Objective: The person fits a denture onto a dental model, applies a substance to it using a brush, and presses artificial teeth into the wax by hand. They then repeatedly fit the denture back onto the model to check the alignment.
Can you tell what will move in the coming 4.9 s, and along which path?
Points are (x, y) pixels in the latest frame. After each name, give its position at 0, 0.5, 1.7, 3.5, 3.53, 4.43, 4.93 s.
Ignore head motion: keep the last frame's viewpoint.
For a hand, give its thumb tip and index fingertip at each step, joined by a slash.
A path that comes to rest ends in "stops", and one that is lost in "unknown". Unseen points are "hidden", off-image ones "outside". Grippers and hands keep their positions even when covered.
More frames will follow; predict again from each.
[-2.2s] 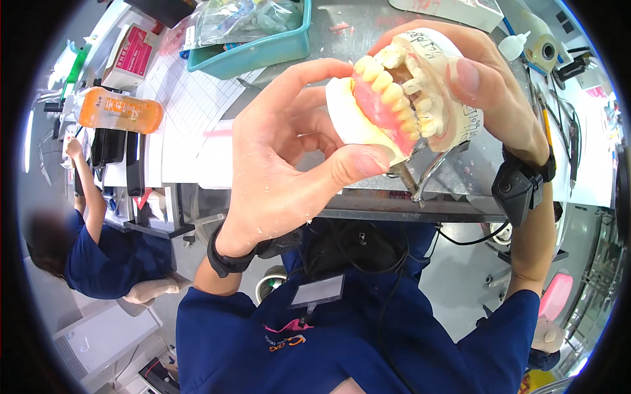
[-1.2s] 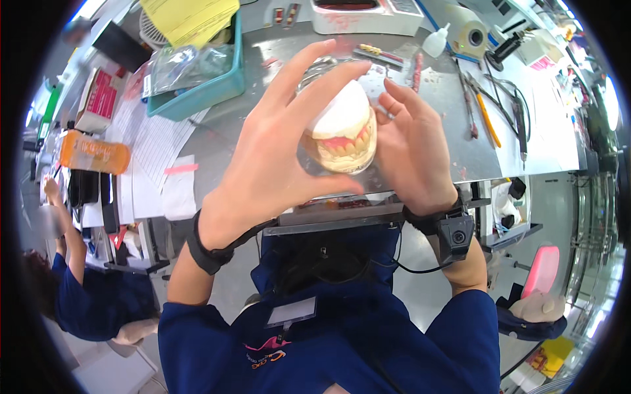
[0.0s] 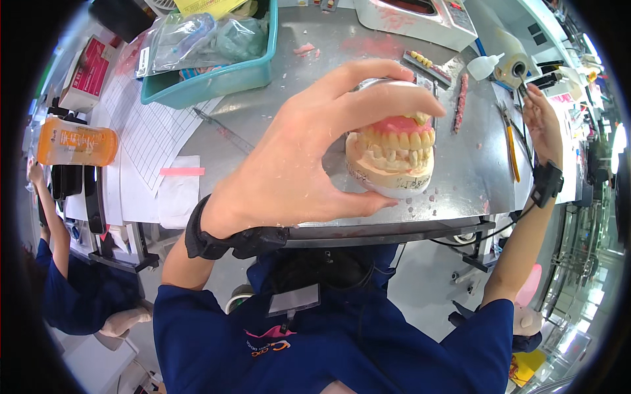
hinged articulator with plaster models and pink wax denture: (392, 143) (377, 109) (391, 103) (271, 136) (274, 137) (292, 127) (295, 123)
metal wax spatula: (525, 100) (546, 96) (534, 99) (470, 27) (470, 27) (392, 174) (406, 160)
left hand: (376, 190)/(424, 110) (395, 108)/(388, 19) (349, 105)/(345, 41) (273, 258)/(219, 165) (275, 259)/(222, 167) (308, 247)/(251, 160) (311, 248)/(256, 157)
right hand: (533, 91)/(525, 85) (539, 83)/(533, 81) (531, 84)/(530, 80) (458, 18)/(451, 16) (460, 18)/(453, 16) (452, 142)/(432, 130) (462, 140)/(443, 127)

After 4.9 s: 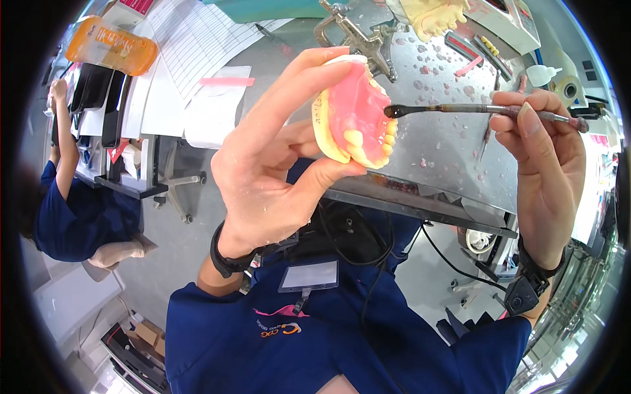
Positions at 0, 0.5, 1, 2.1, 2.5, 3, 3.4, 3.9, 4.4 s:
hinged articulator with plaster models and pink wax denture: (367, 57) (373, 55) (377, 55) (381, 62) (383, 62) (419, 97) (425, 103) (424, 108) (416, 94)
metal wax spatula: (485, 109) (495, 105) (581, 95) outside (499, 6) (545, 130) (570, 104) stops
left hand: (367, 179)/(333, 61) (373, 187)/(336, 59) (350, 156)/(315, 48) (251, 42)/(311, 46) (250, 52)/(308, 50) (354, 145)/(360, 77) (191, 35)/(191, 11) outside outside
right hand: (532, 110)/(515, 97) (535, 95)/(517, 87) (575, 94)/(570, 82) (514, 9)/outside (528, 40)/(502, 24) (544, 161)/(546, 143) (544, 55)/(535, 34) (491, 127)/(456, 40) unknown

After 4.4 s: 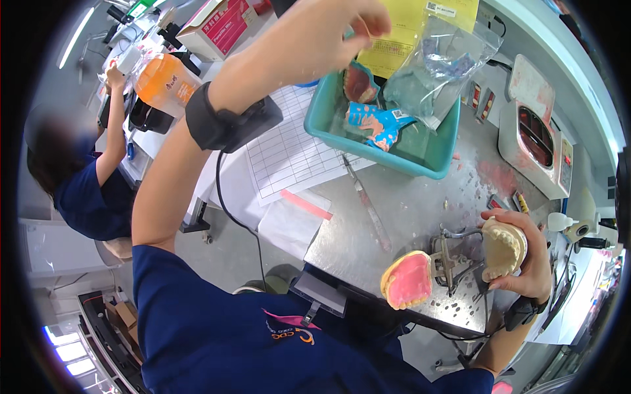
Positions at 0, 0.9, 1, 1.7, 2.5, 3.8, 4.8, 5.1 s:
hinged articulator with plaster models and pink wax denture: (450, 244) (446, 220) (446, 218) (450, 218) (452, 217) (462, 209) (454, 229) (470, 237)
denture on blue base: (360, 83) (408, 101) (412, 102) (360, 104) stops
left hand: (362, 59)/(397, 29) (417, 143)/(402, 57) (418, 146)/(405, 58) (381, 243)/(367, 172) (357, 127)/(344, 89) (296, 242)/(283, 213) (450, 275)/(421, 173) (470, 329)/(488, 214)

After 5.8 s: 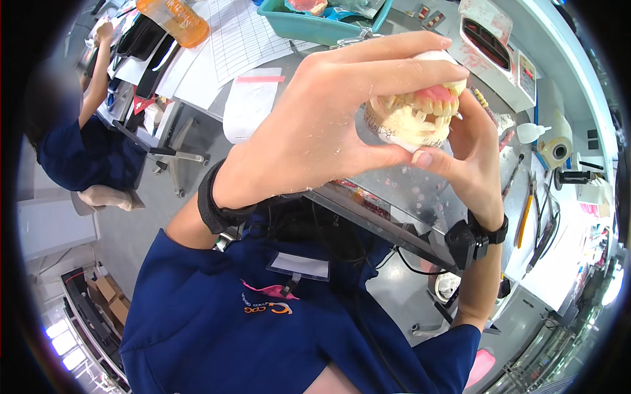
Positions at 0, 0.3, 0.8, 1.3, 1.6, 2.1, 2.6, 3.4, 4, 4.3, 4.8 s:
hinged articulator with plaster models and pink wax denture: (416, 103) (422, 134) (424, 147) (419, 124) (424, 117) stops
left hand: (406, 142)/(461, 76) (397, 173)/(459, 108) (406, 184)/(459, 119) (432, 101)/(430, 35) (431, 91)/(426, 46) (423, 74)/(412, 53) (422, 72)/(410, 60) (426, 67)/(415, 55) stops
right hand: (412, 161)/(426, 88) (407, 182)/(435, 120) (408, 188)/(438, 137) (413, 192)/(456, 145) (433, 96)/(433, 51) (433, 83)/(435, 49) (432, 82)/(432, 51) (429, 91)/(432, 53) (428, 94)/(432, 54) stops

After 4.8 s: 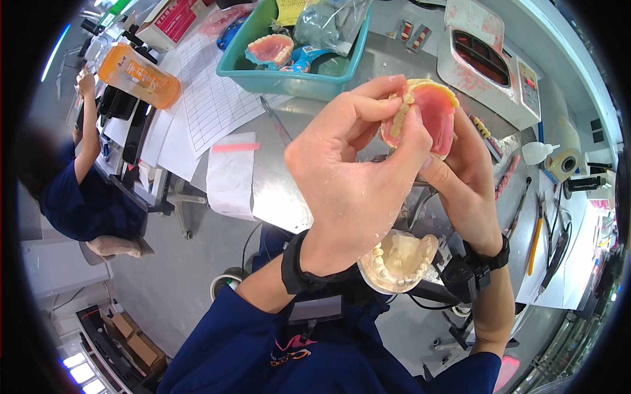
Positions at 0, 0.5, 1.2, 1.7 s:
hinged articulator with plaster models and pink wax denture: (414, 182) (415, 183) (412, 185) (392, 187)
left hand: (419, 121)/(399, 105) (417, 112)/(404, 96) (424, 142)/(394, 66) (393, 161)/(375, 78)
right hand: (416, 159)/(419, 92) (418, 155)/(423, 94) (417, 163)/(423, 94) (437, 204)/(457, 117)

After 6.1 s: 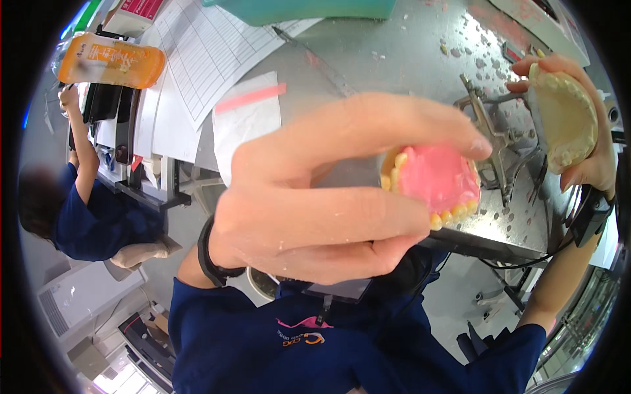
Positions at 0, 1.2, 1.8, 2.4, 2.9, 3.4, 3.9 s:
hinged articulator with plaster models and pink wax denture: (491, 153) (587, 174) (574, 176) (482, 147) (481, 155) (481, 184) (487, 168)
right hand: (563, 212)/(532, 56) (613, 206)/(568, 59) (610, 218)/(547, 38) (556, 176)/(525, 51) (518, 216)/(457, 38) (383, 275)/(340, 14) (206, 206)/outside

